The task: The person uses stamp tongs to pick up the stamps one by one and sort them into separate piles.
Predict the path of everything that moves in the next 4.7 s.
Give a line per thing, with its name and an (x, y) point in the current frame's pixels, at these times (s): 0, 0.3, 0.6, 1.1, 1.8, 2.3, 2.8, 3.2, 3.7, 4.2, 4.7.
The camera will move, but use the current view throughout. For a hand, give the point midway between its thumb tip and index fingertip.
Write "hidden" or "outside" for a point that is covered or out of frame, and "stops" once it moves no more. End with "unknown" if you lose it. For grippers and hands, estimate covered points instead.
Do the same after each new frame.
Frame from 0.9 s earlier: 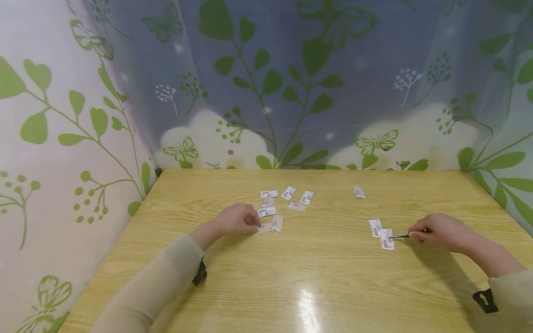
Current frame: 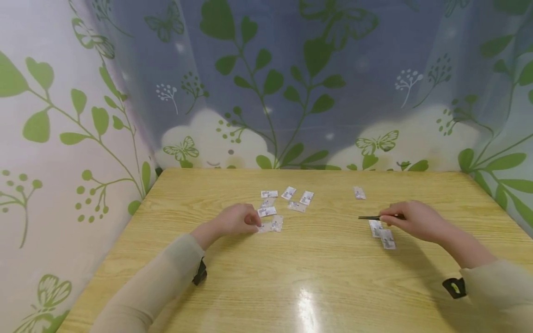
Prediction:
metal stamp tongs: (374, 217) (340, 210) (317, 206) (289, 216) (283, 220) (282, 222) (281, 221) (280, 221) (281, 222) (290, 220) (326, 244)
pale pink stamp: (265, 228) (265, 228) (265, 228) (265, 228) (265, 228) (265, 227) (263, 226) (264, 226) (265, 228) (270, 226) (305, 253)
left hand: (260, 225) (260, 226) (259, 225) (260, 226) (260, 225) (259, 223) (259, 223) (259, 223) (259, 226) (270, 219) (293, 241)
right hand: (374, 216) (342, 209) (319, 206) (293, 214) (286, 218) (284, 219) (283, 217) (282, 218) (284, 218) (294, 217) (331, 240)

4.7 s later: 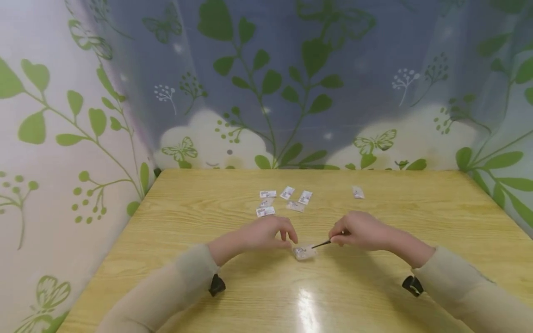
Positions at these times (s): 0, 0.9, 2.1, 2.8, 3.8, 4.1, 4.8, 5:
metal stamp tongs: (325, 243) (317, 239) (319, 242) (319, 249) (362, 213) (372, 203) stops
pale pink stamp: (304, 253) (306, 252) (306, 253) (306, 252) (346, 210) (357, 202) stops
left hand: (292, 241) (299, 247) (299, 248) (299, 248) (260, 212) stops
right hand: (329, 239) (322, 235) (324, 241) (321, 246) (363, 211) (371, 203) stops

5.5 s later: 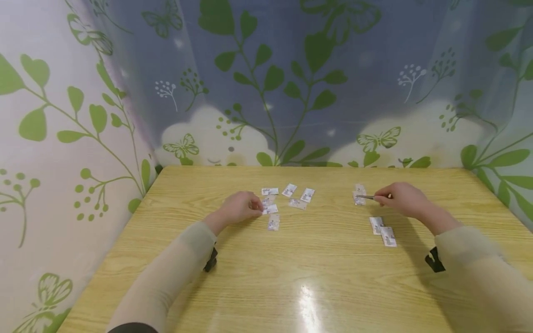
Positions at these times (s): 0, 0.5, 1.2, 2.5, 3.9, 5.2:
metal stamp tongs: (370, 197) (313, 203) (292, 209) (284, 204) (290, 204) (330, 246)
white printed stamp: (270, 209) (270, 209) (270, 209) (269, 208) (272, 205) (310, 252)
left hand: (263, 211) (263, 211) (263, 211) (263, 211) (261, 207) (303, 243)
right hand: (367, 198) (315, 204) (293, 209) (288, 203) (292, 202) (332, 241)

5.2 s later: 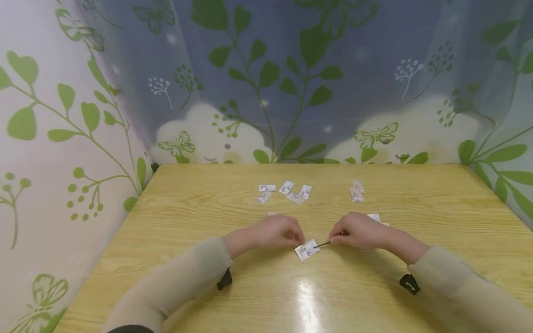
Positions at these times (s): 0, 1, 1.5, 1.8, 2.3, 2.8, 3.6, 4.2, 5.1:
metal stamp tongs: (326, 243) (322, 242) (323, 247) (323, 246) (354, 226) (391, 225) (392, 236) (392, 222) (298, 209)
white printed stamp: (306, 250) (307, 247) (307, 247) (307, 247) (335, 227) (371, 225) (375, 235) stops
left hand: (300, 240) (300, 246) (300, 246) (300, 246) (276, 219) (267, 218) stops
right hand: (329, 239) (324, 239) (325, 242) (325, 241) (356, 224) (391, 223) (394, 234) (390, 222) (300, 207)

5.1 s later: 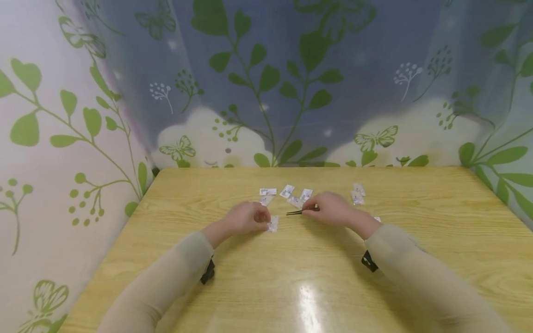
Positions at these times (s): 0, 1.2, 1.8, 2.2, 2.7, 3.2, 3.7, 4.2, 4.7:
metal stamp tongs: (299, 212) (289, 216) (284, 213) (284, 216) (285, 217) (299, 209) (341, 197) (382, 189) (382, 196)
pale pink stamp: (273, 224) (272, 223) (272, 224) (272, 223) (272, 223) (284, 217) (324, 201) (364, 193) (367, 202)
left hand: (269, 222) (268, 223) (268, 223) (269, 223) (268, 224) (263, 203) stops
right hand: (301, 211) (291, 214) (287, 212) (287, 214) (287, 215) (303, 208) (343, 195) (382, 188) (380, 194)

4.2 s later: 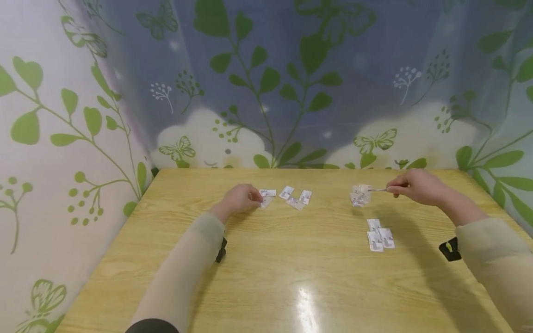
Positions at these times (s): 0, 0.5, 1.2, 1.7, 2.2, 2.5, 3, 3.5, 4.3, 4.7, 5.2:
metal stamp tongs: (381, 191) (380, 197) (379, 197) (386, 195) (349, 191) (317, 193) (287, 198) (284, 198) (279, 198) (279, 199) (291, 209)
pale pink stamp: (266, 202) (266, 202) (266, 202) (266, 202) (266, 202) (266, 202) (266, 202) (266, 202) (265, 203) (265, 204) (274, 217)
right hand: (381, 190) (379, 196) (377, 195) (384, 193) (349, 190) (319, 192) (289, 197) (286, 197) (281, 198) (282, 200) (295, 208)

